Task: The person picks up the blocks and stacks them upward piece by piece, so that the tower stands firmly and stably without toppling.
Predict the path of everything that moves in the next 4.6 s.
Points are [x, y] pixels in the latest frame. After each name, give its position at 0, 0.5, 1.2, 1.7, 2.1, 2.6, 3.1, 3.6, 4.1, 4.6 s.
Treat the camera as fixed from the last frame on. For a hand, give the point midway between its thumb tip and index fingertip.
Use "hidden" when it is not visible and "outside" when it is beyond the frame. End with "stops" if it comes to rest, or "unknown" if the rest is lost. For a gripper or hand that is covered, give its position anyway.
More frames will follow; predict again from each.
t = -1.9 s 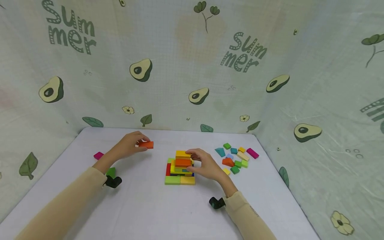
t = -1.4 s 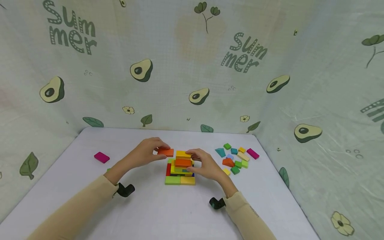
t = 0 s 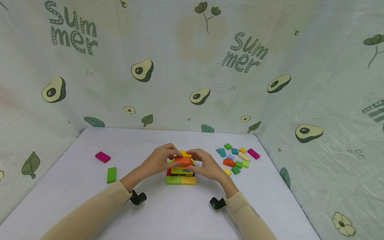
green rectangular block: [112, 175] [112, 175] [112, 175] [112, 175] [112, 175] [112, 175] [109, 177] [117, 175] [143, 159] [171, 149]
left hand: [181, 163] [183, 163] [183, 164] [181, 162] [155, 156] [125, 169] [111, 180] [114, 178] [141, 163] [171, 152]

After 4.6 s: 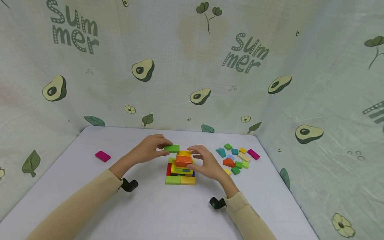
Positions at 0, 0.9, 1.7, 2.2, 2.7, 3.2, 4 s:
green rectangular block: [172, 149] [183, 151] stops
left hand: [171, 152] [181, 153] [182, 154] [182, 154] [166, 147] [121, 147] [101, 160]

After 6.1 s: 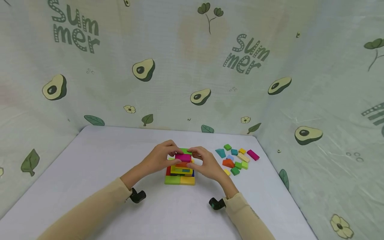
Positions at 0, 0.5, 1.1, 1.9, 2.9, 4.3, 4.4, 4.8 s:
dark green square block: [236, 171] [236, 171] [236, 171] [236, 171] [235, 171] [194, 149] [191, 149] [189, 150]
right hand: [188, 160] [188, 160] [187, 159] [198, 159] [236, 174] [195, 153] [191, 152] [189, 153]

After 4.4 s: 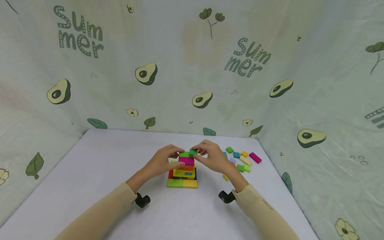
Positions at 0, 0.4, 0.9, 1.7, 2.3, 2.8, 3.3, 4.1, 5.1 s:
dark green square block: [193, 152] [191, 153] [188, 154] [183, 153] stops
yellow square block: [226, 177] [226, 177] [226, 177] [226, 177] [226, 177] [226, 177] [226, 177] [226, 175] [193, 153]
right hand: [193, 155] [192, 156] [191, 155] [186, 155] [186, 155] [196, 154] [228, 172] [228, 178] [194, 155]

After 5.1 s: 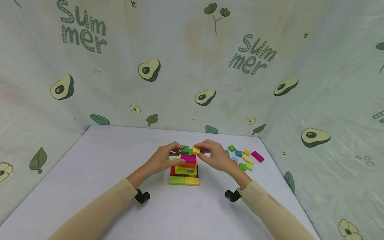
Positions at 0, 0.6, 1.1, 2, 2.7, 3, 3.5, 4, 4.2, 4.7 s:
green square block: [242, 166] [242, 166] [242, 166] [242, 166] [243, 166] [231, 159] [197, 154] [191, 156] stops
right hand: [196, 153] [193, 152] [195, 151] [244, 165] [244, 167] [233, 161] [197, 157] [189, 158] stops

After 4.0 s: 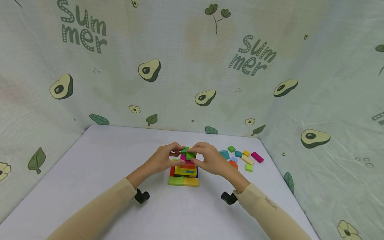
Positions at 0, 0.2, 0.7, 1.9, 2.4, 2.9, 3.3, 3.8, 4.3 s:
lime square block: [249, 168] [249, 168] [249, 168] [249, 168] [249, 168] [249, 168] [249, 168] [249, 167] [244, 160]
right hand: [189, 159] [189, 159] [190, 161] [187, 161] [196, 157] [238, 159] [250, 167] [251, 170] [245, 163]

